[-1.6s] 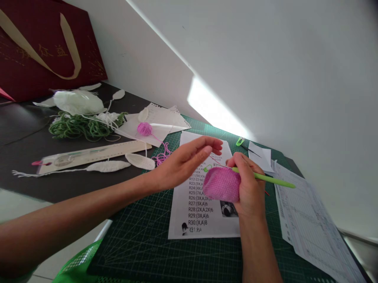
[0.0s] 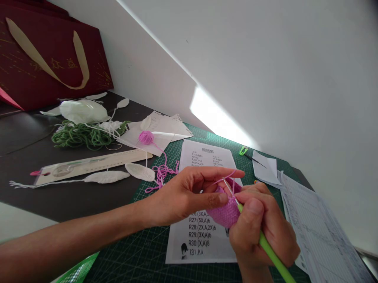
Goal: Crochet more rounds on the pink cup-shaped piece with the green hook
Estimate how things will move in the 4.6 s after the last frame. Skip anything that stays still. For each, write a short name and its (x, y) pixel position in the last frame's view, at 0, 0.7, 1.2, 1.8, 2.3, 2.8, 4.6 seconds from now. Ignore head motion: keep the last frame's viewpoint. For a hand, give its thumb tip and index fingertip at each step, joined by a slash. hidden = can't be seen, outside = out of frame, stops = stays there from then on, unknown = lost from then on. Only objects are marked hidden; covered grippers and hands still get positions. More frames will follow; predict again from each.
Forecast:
pink cup-shaped crochet piece: (226, 208) (222, 208) (229, 205) (224, 221) (224, 221) (223, 204) (223, 217)
green crochet hook: (261, 239) (256, 231) (255, 238) (278, 229) (280, 230) (265, 233) (270, 226)
left hand: (236, 201)/(248, 178) (234, 194)/(246, 170) (237, 194)/(241, 166) (233, 202)/(248, 178) (233, 199)/(246, 179) (223, 193)/(234, 169) (232, 196)/(242, 177)
right hand: (248, 200)/(234, 203) (234, 195)/(233, 202) (259, 215)/(243, 198) (266, 202)/(242, 215) (261, 204)/(240, 215) (237, 197)/(237, 217) (245, 189)/(236, 206)

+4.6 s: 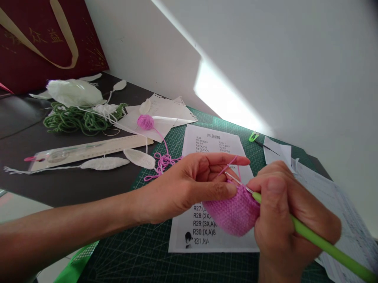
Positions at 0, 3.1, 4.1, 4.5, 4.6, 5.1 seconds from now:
pink cup-shaped crochet piece: (233, 211) (249, 185) (229, 198) (228, 203) (224, 206) (211, 198)
green crochet hook: (299, 227) (310, 227) (285, 191) (285, 194) (283, 193) (261, 181)
left hand: (245, 187)/(258, 164) (234, 173)/(256, 187) (233, 164)/(239, 146) (238, 178)/(240, 151) (238, 179)/(241, 152) (235, 171)/(233, 141)
right hand: (263, 179)/(249, 199) (314, 189)/(265, 183) (254, 159)/(240, 185) (245, 160)/(238, 187) (243, 160)/(237, 189) (225, 175)/(225, 184)

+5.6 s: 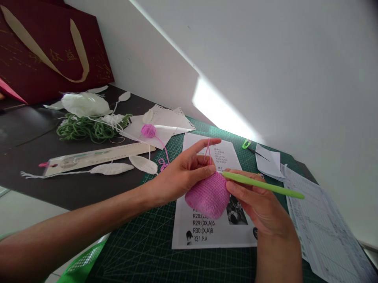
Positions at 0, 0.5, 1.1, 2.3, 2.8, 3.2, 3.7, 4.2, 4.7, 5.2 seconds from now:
pink cup-shaped crochet piece: (208, 196) (216, 197) (216, 191) (202, 179) (200, 176) (199, 176) (199, 177) (193, 177) (199, 181) (201, 179)
green crochet hook: (256, 183) (265, 186) (252, 185) (227, 165) (224, 160) (223, 160) (224, 161) (227, 171) (234, 179) (233, 178)
left hand: (222, 166)/(223, 142) (218, 163)/(223, 136) (217, 165)/(223, 135) (208, 149)/(210, 147) (208, 149)/(211, 147) (209, 150)/(211, 147) (210, 158)/(209, 141) (209, 159)/(209, 139) (217, 162)/(215, 144) (217, 157)/(215, 138)
right hand: (226, 184)/(229, 195) (245, 194)/(246, 202) (225, 197)/(224, 194) (216, 182)/(210, 173) (216, 168)/(209, 171) (214, 168)/(207, 169) (215, 168)/(208, 173) (207, 184)/(199, 171) (214, 187)/(207, 174) (210, 182)/(207, 177)

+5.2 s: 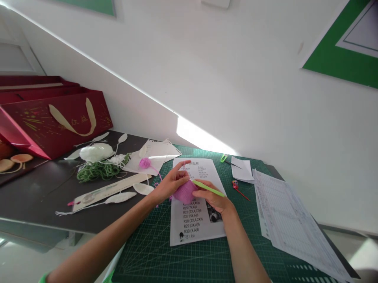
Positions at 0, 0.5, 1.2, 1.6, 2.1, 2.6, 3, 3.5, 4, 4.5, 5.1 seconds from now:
pink cup-shaped crochet piece: (185, 193) (189, 194) (189, 200) (192, 201) (194, 200) (195, 202) (194, 202) (193, 199) (192, 186) (195, 193) (192, 197)
green crochet hook: (207, 188) (213, 189) (215, 202) (214, 203) (218, 203) (223, 198) (224, 198) (224, 199) (207, 204) (211, 208) (219, 203)
left hand: (192, 176)/(192, 163) (196, 179)/(195, 165) (194, 182)/(197, 167) (196, 187)/(197, 166) (196, 189)/(198, 166) (196, 192)/(199, 167) (197, 193)/(200, 169) (198, 193)/(199, 169) (196, 186)/(193, 168) (198, 185)/(199, 171) (195, 186)/(196, 170)
right hand: (192, 193)/(190, 191) (194, 181)/(197, 191) (198, 185)/(199, 195) (202, 187)/(196, 191) (206, 187)/(201, 194) (206, 189)/(204, 198) (209, 189)/(201, 198) (207, 191)/(198, 197) (196, 183)/(197, 194) (202, 190)/(198, 190) (201, 191)/(202, 193)

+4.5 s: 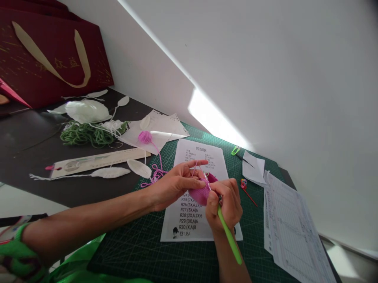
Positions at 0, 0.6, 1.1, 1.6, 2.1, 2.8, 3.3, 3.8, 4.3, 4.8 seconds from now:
pink cup-shaped crochet piece: (202, 192) (197, 195) (199, 197) (201, 201) (201, 203) (201, 202) (200, 200) (200, 201) (200, 197) (202, 207)
green crochet hook: (223, 222) (235, 217) (246, 222) (246, 222) (235, 223) (234, 205) (233, 218) (232, 218) (221, 223) (243, 231)
left hand: (209, 184)/(209, 162) (205, 184)/(206, 160) (207, 189)/(209, 163) (207, 193)/(213, 168) (209, 195)/(215, 171) (211, 192)/(213, 165) (211, 191)/(211, 162) (210, 192)/(210, 163) (213, 192)/(211, 165) (207, 195)/(215, 170)
right hand: (213, 193)/(208, 189) (211, 190)/(213, 196) (218, 192)/(224, 212) (219, 191)/(224, 210) (214, 189)/(214, 199) (209, 188)/(212, 194) (214, 186)/(210, 198) (211, 188)/(211, 202) (211, 189)/(207, 196) (223, 198)/(216, 206)

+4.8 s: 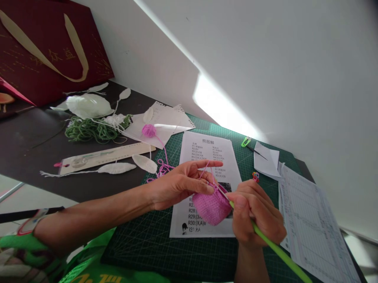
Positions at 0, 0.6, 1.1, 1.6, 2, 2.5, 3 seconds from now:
pink cup-shaped crochet piece: (212, 206) (214, 209) (212, 206) (213, 211) (212, 205) (211, 197) (221, 206)
green crochet hook: (261, 235) (275, 228) (277, 231) (265, 229) (255, 221) (257, 232) (262, 246)
left hand: (217, 194)/(225, 165) (220, 198)/(227, 171) (218, 196)/(226, 170) (221, 202)/(229, 173) (224, 200)/(228, 170) (220, 177)/(226, 157) (213, 194)/(222, 186)
right hand: (235, 196)/(228, 206) (244, 194)/(238, 212) (244, 195)/(241, 215) (233, 191)/(232, 209) (231, 189)/(224, 194) (248, 202)/(229, 199) (252, 208)/(237, 197)

